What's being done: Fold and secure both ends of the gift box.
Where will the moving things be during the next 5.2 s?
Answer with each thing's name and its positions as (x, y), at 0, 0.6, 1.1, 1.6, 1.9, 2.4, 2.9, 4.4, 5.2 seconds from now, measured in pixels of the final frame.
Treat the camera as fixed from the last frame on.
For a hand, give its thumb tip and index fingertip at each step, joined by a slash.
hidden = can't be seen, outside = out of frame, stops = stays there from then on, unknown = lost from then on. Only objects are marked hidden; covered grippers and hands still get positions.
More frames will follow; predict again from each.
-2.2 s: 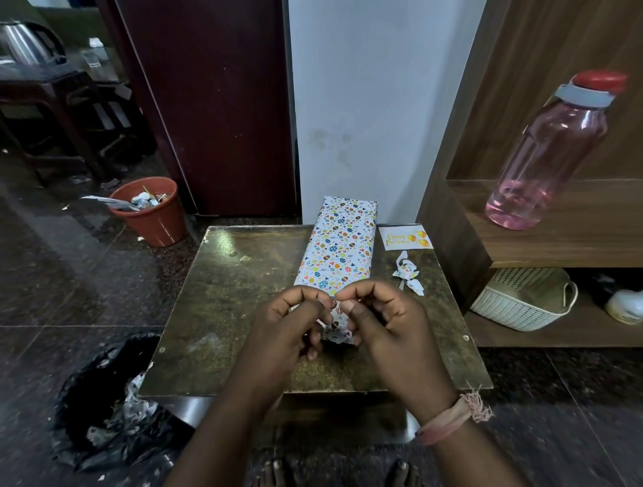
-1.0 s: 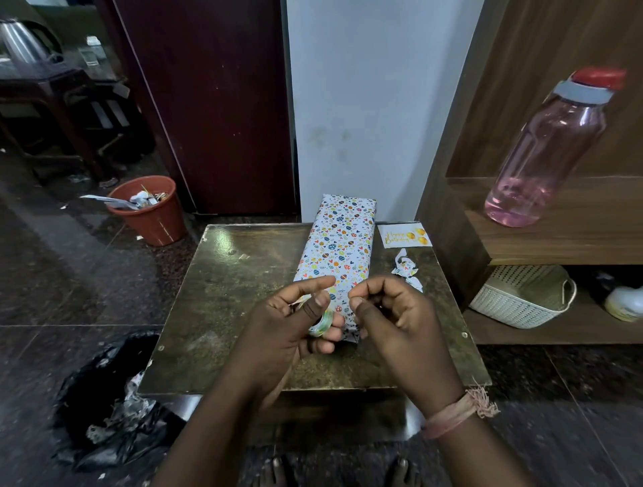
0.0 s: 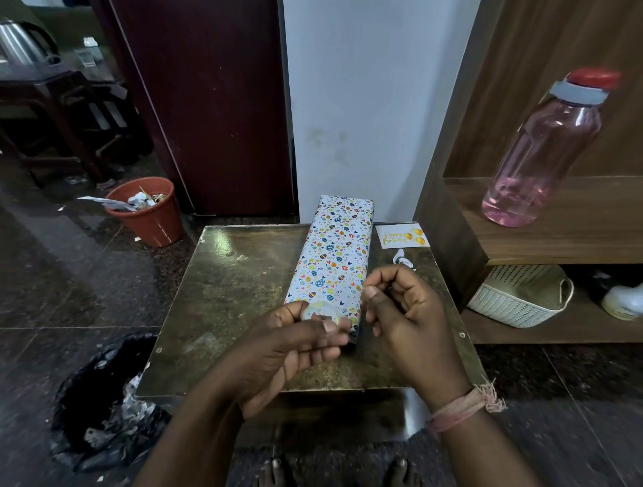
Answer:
small tape roll with green core: (320, 314) (297, 304) (290, 299) (303, 303) (303, 302) (297, 299) (293, 297) (300, 301) (312, 308)
orange-handled scissors: hidden hidden (389, 306) (394, 304) (391, 313) (373, 282) (352, 318) (382, 296) (396, 297)
left hand: (334, 329)/(335, 319) (311, 320)/(309, 314) (306, 312)/(298, 307) (313, 308)/(307, 309) (312, 307)/(306, 310) (317, 306)/(303, 303) (310, 307)/(301, 299) (322, 308)/(311, 305) (332, 315)/(322, 318)
right hand: (368, 290)/(366, 288) (369, 298)/(355, 299) (388, 292)/(373, 283) (387, 306)/(401, 329) (394, 320)/(409, 336) (371, 298)/(360, 303) (357, 340)/(349, 361) (366, 321)/(389, 342) (337, 293)/(329, 307)

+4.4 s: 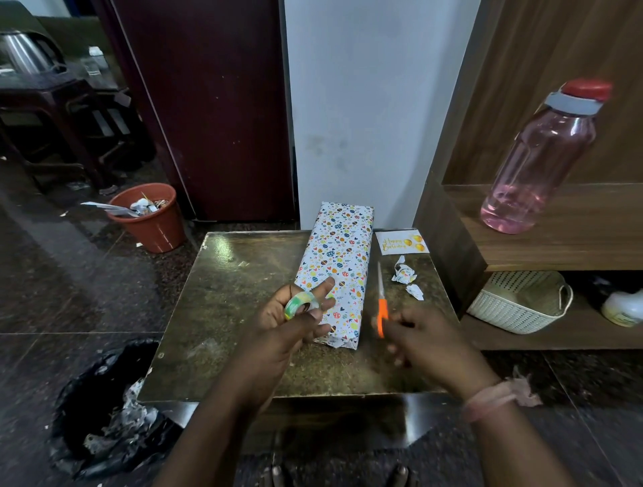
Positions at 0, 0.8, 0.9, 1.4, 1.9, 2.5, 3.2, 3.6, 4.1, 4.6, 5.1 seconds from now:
small tape roll with green core: (301, 306) (313, 314) (315, 316) (308, 309) (315, 309) (417, 297) hidden hidden hidden hidden hidden
orange-handled scissors: (382, 302) (395, 303) stops
left hand: (322, 314)/(312, 311) (332, 320)/(322, 324) (334, 322)/(320, 328) (329, 309)/(320, 312) (331, 320)/(333, 294) (303, 302)/(294, 274) (303, 310)/(306, 290) (319, 322)/(317, 288) (316, 322)/(325, 297) (316, 323)/(318, 283) (322, 311)/(308, 273)
right hand: (366, 327)/(389, 348) (337, 299)/(330, 313) (334, 302)/(330, 315) (325, 311)/(328, 322) (328, 317)/(327, 305) (423, 315)/(424, 308) (400, 294)/(397, 296) (351, 299)/(350, 295) (353, 303)/(354, 308) (381, 290)/(382, 295) (380, 299)/(379, 303)

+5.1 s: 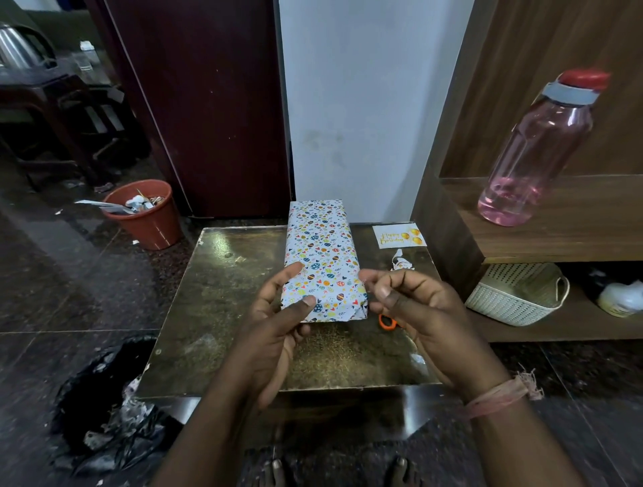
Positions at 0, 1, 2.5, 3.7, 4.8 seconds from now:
small tape roll with green core: hidden hidden (418, 304) (362, 294) (324, 290)
left hand: (320, 305)/(305, 267) (323, 302)/(311, 267) (321, 307)/(316, 289) (291, 327)/(319, 318) (320, 302)/(317, 281)
right hand: (377, 292)/(376, 296) (366, 301)/(373, 308) (438, 301)/(441, 287) (357, 309)/(372, 264) (340, 302)/(350, 265)

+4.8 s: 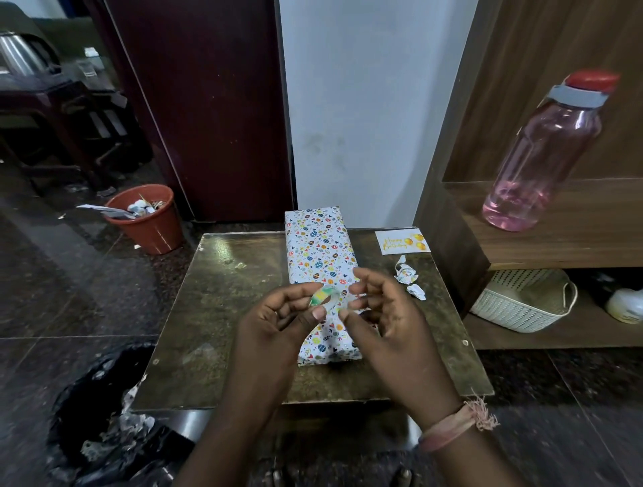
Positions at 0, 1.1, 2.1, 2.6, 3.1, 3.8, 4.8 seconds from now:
small tape roll with green core: (325, 299) (323, 315) (320, 332) (318, 341) (319, 342) (321, 342) (311, 333)
left hand: (321, 312)/(318, 290) (333, 325)/(324, 303) (337, 323)/(339, 329) (329, 316)/(335, 327) (344, 323)/(343, 310) (341, 319)/(357, 302) (330, 315)/(349, 294)
right hand: (342, 312)/(352, 273) (347, 313)/(343, 311) (354, 300)/(354, 299) (351, 304)/(346, 284) (357, 294)/(361, 283) (360, 295)/(362, 290) (343, 306)/(342, 311)

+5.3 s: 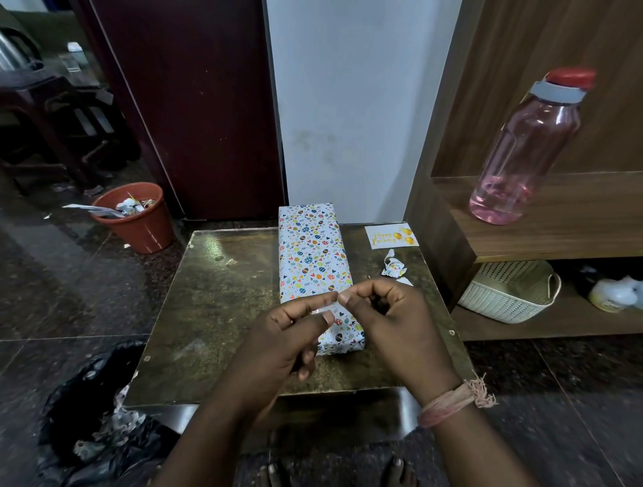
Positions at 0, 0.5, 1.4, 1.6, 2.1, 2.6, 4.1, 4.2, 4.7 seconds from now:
small tape roll with green core: hidden hidden (287, 318) (285, 318) (281, 317) (289, 320) (309, 319) (307, 321) (299, 309)
orange-handled scissors: (372, 285) (372, 285) (363, 279) (342, 294) (317, 338) (318, 332) hidden hidden (392, 320)
left hand: (333, 315)/(342, 295) (333, 318)/(344, 296) (286, 281)/(321, 282) (283, 279)/(320, 281) (275, 277)/(321, 283) (287, 277)/(330, 290) (340, 328)/(325, 273) (343, 333)/(325, 276) (328, 322)/(315, 273)
right hand: (344, 294)/(345, 304) (372, 286)/(376, 294) (368, 295)/(369, 308) (349, 306)/(340, 316) (322, 363)/(324, 380) (321, 362)/(326, 376) (325, 300)/(318, 306) (320, 309)/(315, 308) (317, 301)/(315, 309)

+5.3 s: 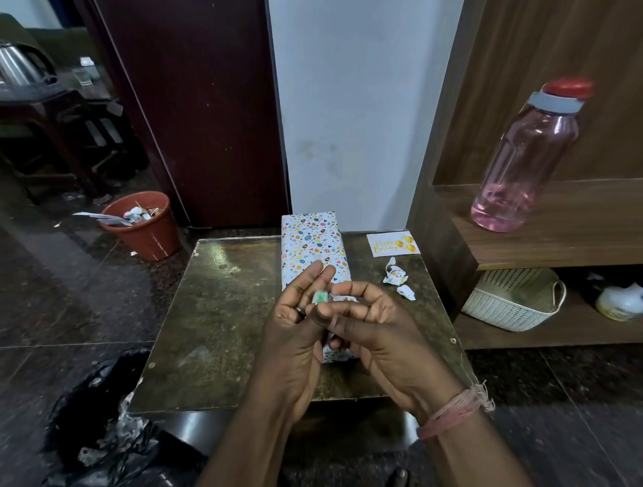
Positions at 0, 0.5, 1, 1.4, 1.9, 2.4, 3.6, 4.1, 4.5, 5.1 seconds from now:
gift box in colorful patterned paper: (315, 277) (315, 277) (315, 277) (315, 277) (315, 277) (318, 274) (320, 266) (320, 264) (323, 262) (324, 260)
small tape roll with green core: (320, 300) (421, 303) (416, 311) hidden hidden hidden (418, 319) stops
left hand: (340, 297)/(323, 263) (316, 283)/(330, 268) (302, 279)/(334, 279) (312, 288)/(344, 298) (276, 290)/(293, 290) (278, 304)/(298, 286) (308, 315)/(313, 277) (328, 321)/(311, 275) (315, 313)/(313, 281) (313, 308)/(311, 277)
right hand: (322, 319)/(329, 294) (418, 315)/(426, 291) (420, 312)/(417, 294) (347, 293)/(344, 289) (360, 294)/(360, 295) (366, 285)/(363, 284) (327, 317)/(327, 313) (329, 311)/(328, 309) (326, 313)/(328, 307) (329, 310)/(332, 306)

